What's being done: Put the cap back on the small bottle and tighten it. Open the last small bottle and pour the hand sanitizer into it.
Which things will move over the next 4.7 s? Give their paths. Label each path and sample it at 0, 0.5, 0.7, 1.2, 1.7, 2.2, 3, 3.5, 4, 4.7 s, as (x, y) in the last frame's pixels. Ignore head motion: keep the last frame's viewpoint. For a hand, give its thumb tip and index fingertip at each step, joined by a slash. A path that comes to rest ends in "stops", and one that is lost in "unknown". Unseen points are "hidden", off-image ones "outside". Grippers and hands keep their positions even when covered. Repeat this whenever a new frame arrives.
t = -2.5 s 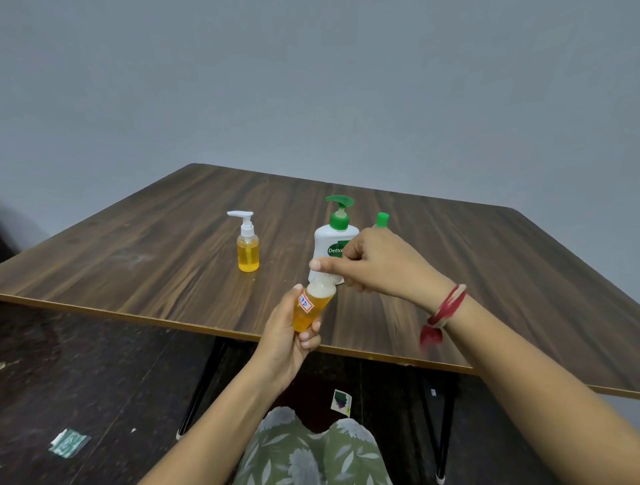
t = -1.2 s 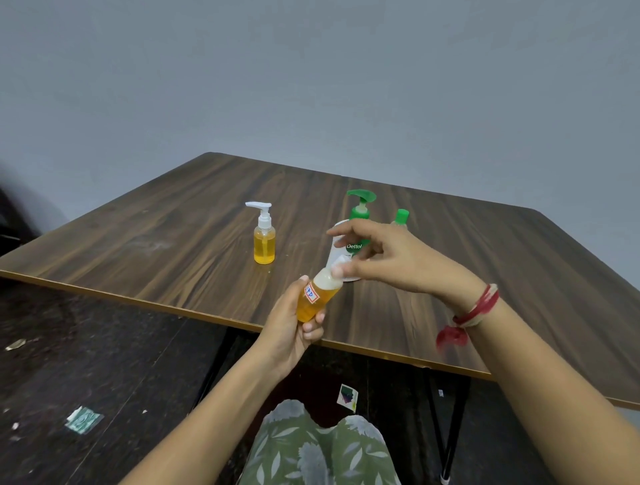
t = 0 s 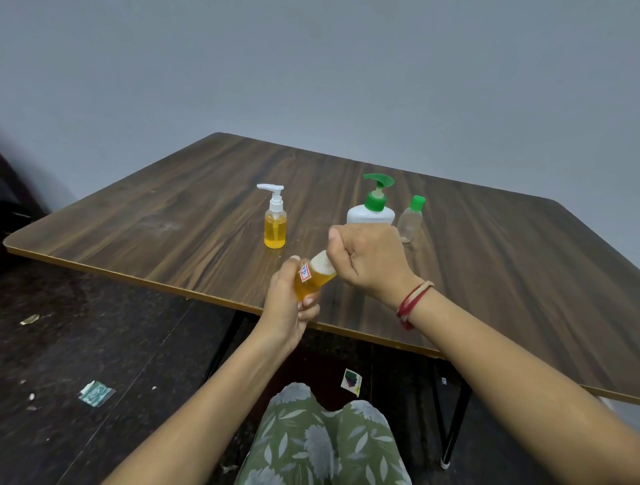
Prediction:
small bottle of yellow liquid with sticker: (313, 277) (309, 250) (306, 246) (310, 242) (310, 234) (315, 227) stops
small white cap: hidden hidden (313, 224) (309, 218) (307, 211) stops
small clear oval bottle: (409, 226) (409, 226) (409, 226) (409, 226) (409, 226) (415, 222) (396, 235) (348, 266) (356, 271) (365, 268)
small green cap: (417, 203) (417, 203) (417, 203) (417, 203) (417, 203) (417, 203) (391, 200) (344, 220) (351, 236) (323, 223)
left hand: (301, 256)/(312, 272) (324, 255)/(314, 253) (316, 249)/(305, 247) (315, 240)/(308, 235) (309, 238)/(305, 225) (313, 225)/(312, 224) (362, 221)/(367, 200) (350, 225)/(359, 205) (357, 240)/(381, 219) (359, 202)/(321, 236)
right hand: (333, 228)/(343, 254) (311, 212)/(333, 233) (326, 210)/(334, 214) (378, 221)/(378, 219) (425, 230)/(429, 226) (404, 230)/(429, 214) (377, 245)/(378, 226) (330, 270)/(328, 245) (338, 277)/(340, 256) (347, 278)/(354, 256)

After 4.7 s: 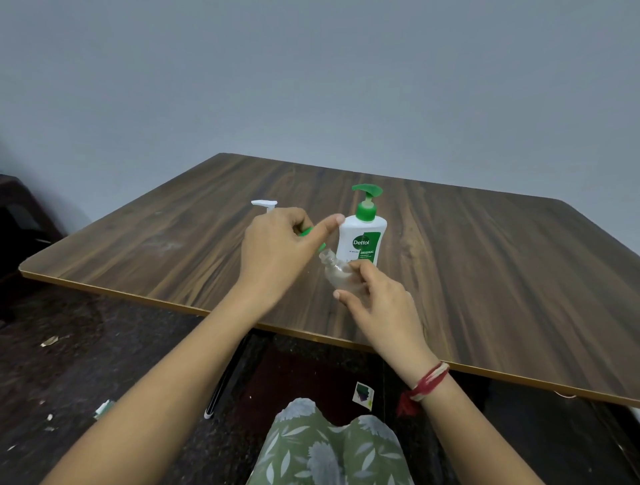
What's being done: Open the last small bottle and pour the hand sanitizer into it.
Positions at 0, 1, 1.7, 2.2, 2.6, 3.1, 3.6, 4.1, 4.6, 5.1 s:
small clear oval bottle: (343, 277) (347, 275) (332, 251) (331, 222) (331, 213) (326, 212) (324, 205) (332, 205) (332, 208) (334, 218)
small green cap: (308, 235) (289, 271) hidden hidden hidden hidden hidden hidden hidden hidden
left hand: (341, 213)/(307, 247) (297, 274)/(290, 262) (343, 269)/(332, 236) (321, 222)/(329, 219) (320, 212)/(330, 209) (310, 209)/(327, 206) (304, 196)/(325, 204) (310, 187)/(337, 207) (324, 193)/(339, 209) (325, 212)/(342, 223)
right hand: (337, 288)/(343, 265) (340, 282)/(352, 267) (336, 266)/(350, 250) (365, 157)/(365, 171) (355, 180)/(357, 181) (355, 184)/(354, 182) (352, 185)/(349, 187) (349, 188)/(345, 191) (352, 204)/(339, 212) (353, 203)/(337, 215)

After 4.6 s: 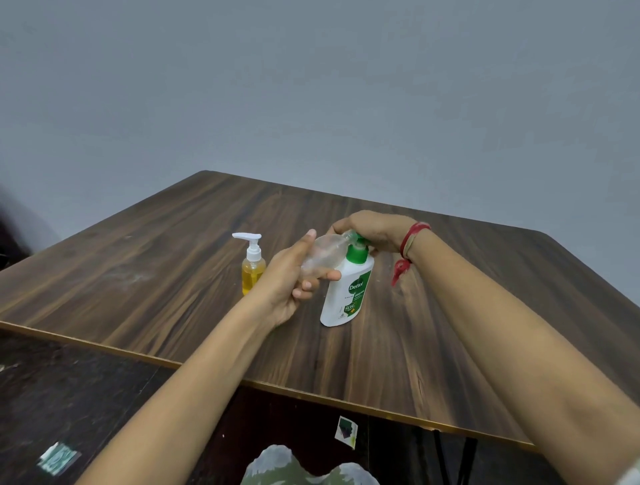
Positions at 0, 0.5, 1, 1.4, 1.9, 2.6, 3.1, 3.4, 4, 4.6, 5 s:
left hand: (314, 231)/(329, 248) (314, 251)/(332, 263) (315, 250)/(332, 266) (313, 246)/(331, 261) (314, 248)/(334, 265) (311, 250)/(331, 264) (308, 247)/(328, 264) stops

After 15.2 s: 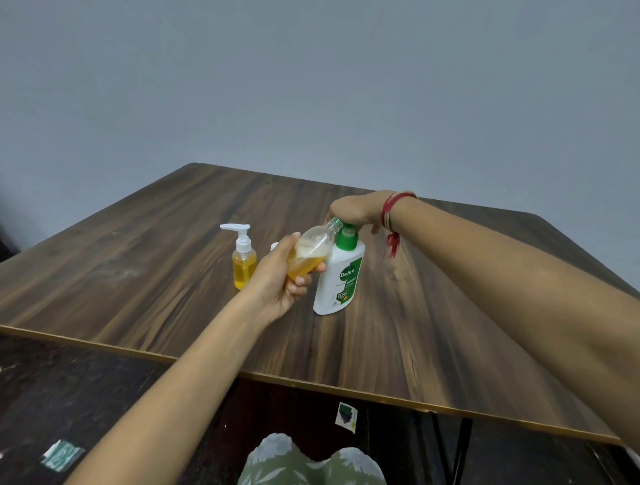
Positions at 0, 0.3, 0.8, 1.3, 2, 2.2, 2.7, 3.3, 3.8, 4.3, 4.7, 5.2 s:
left hand: (299, 237)/(316, 250) (298, 237)/(314, 251) (305, 241)/(325, 259) (305, 242)/(323, 258) (304, 241)/(321, 256) stops
right hand: (338, 220)/(333, 229) (339, 221)/(333, 230) (338, 224)/(326, 232) (334, 222)/(315, 226) (337, 228)/(318, 240) (336, 227)/(317, 238) (336, 228)/(318, 240) (336, 230)/(322, 244) (333, 228)/(325, 239) stops

